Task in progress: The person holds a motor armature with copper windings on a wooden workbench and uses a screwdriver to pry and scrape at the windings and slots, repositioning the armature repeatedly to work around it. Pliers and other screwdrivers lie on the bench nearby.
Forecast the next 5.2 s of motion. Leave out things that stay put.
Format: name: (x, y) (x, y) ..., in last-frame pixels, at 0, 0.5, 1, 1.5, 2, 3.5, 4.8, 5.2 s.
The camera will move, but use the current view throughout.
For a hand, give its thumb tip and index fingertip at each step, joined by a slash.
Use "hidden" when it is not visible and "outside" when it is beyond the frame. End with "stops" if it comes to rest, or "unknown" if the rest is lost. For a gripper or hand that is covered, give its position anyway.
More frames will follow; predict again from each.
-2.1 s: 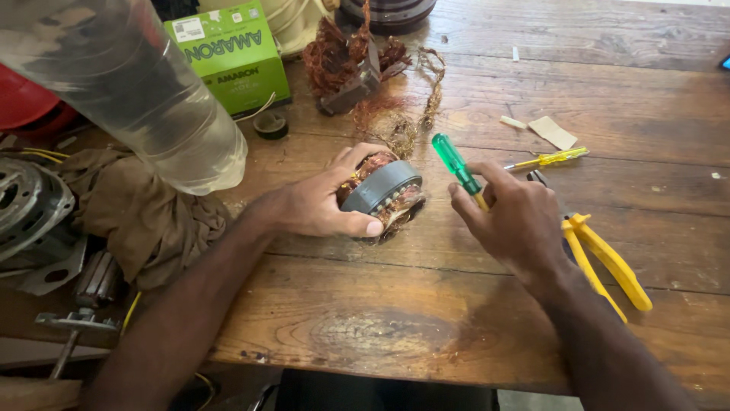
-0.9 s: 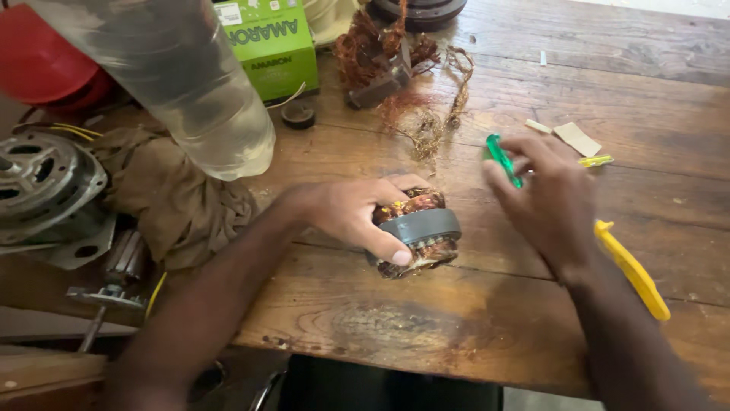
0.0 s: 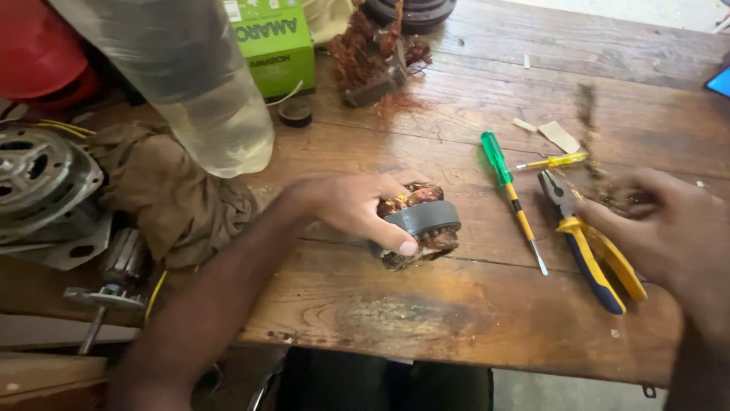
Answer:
motor armature with copper windings and grey band: (419, 223) (419, 223) (413, 211) (404, 200) (410, 204) stops
green-handled screwdriver: (509, 190) (509, 190) (509, 190) (509, 190) (509, 190) (509, 190) (551, 218) (548, 226)
tangled strand of brownish scrap wire: (598, 166) (649, 198) stops
left hand: (408, 255)/(426, 228) (406, 255)/(420, 230) (404, 242)/(421, 218) (395, 233)/(413, 202) (399, 235)/(394, 212) (401, 236)/(407, 207) (409, 233)/(410, 213) (408, 232)/(412, 211)
right hand: (588, 214)/(618, 196) (530, 211)/(532, 190) (454, 196)/(448, 175) (417, 238)/(432, 167) (410, 238)/(434, 171) (538, 155)/(549, 154) (538, 208)/(613, 187) (521, 215)/(568, 194)

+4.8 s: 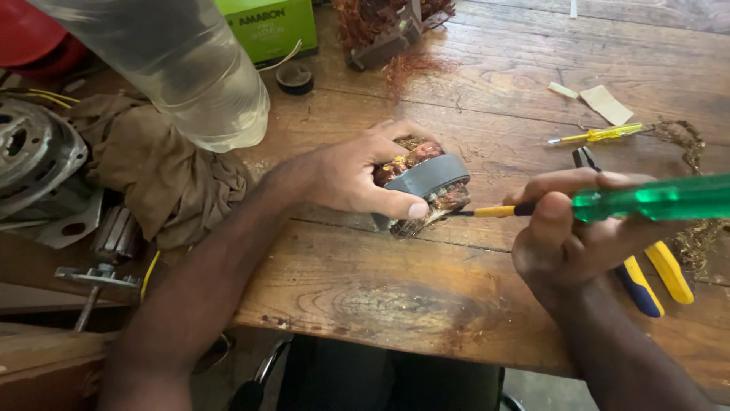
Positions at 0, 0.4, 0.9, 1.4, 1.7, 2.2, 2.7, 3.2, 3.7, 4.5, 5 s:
motor armature with copper windings and grey band: (423, 183) (424, 182) (422, 182) (417, 180) (412, 179) (412, 181) (406, 182) (403, 185) (404, 183) (406, 181) (413, 180)
green-handled screwdriver: (582, 207) (577, 215) (578, 194) (562, 209) (570, 195) (570, 194) (570, 235) (586, 227) (563, 214) (567, 206) (567, 208)
left hand: (416, 216)/(422, 191) (416, 216)/(424, 189) (414, 217)/(424, 192) (411, 210)/(422, 186) (408, 206)/(423, 186) (402, 215)/(415, 188) (390, 219)/(419, 183) (385, 222)/(412, 196) (392, 215)/(428, 175) (399, 210)/(435, 137) (412, 204)/(431, 174)
right hand: (567, 194)/(666, 173) (545, 201)/(605, 179) (557, 174)/(600, 160) (514, 201)/(539, 191) (516, 183)/(542, 189) (532, 178)/(546, 185) (528, 206)/(536, 221) (549, 195)/(552, 218) (528, 186)/(528, 204) (534, 175)/(532, 194) (535, 180)/(531, 198)

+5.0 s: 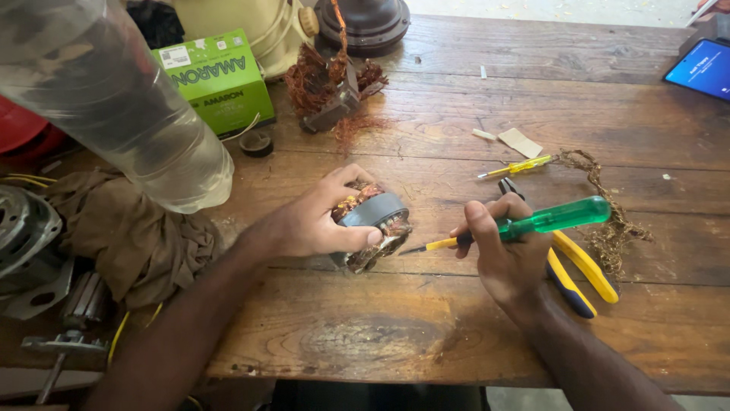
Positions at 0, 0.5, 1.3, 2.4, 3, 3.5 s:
green-handled screwdriver: (506, 231) (564, 284) (459, 291) (499, 243) (499, 284) (464, 300)
left hand: (372, 242)/(388, 214) (364, 248)/(381, 200) (356, 225)/(368, 195) (364, 244)/(380, 212) (350, 257)/(371, 215) (360, 272)/(378, 208)
right hand: (477, 209)/(478, 226) (529, 260)/(536, 245) (425, 258)/(425, 246) (450, 223)/(432, 229) (459, 250)/(447, 245) (431, 267)/(429, 261)

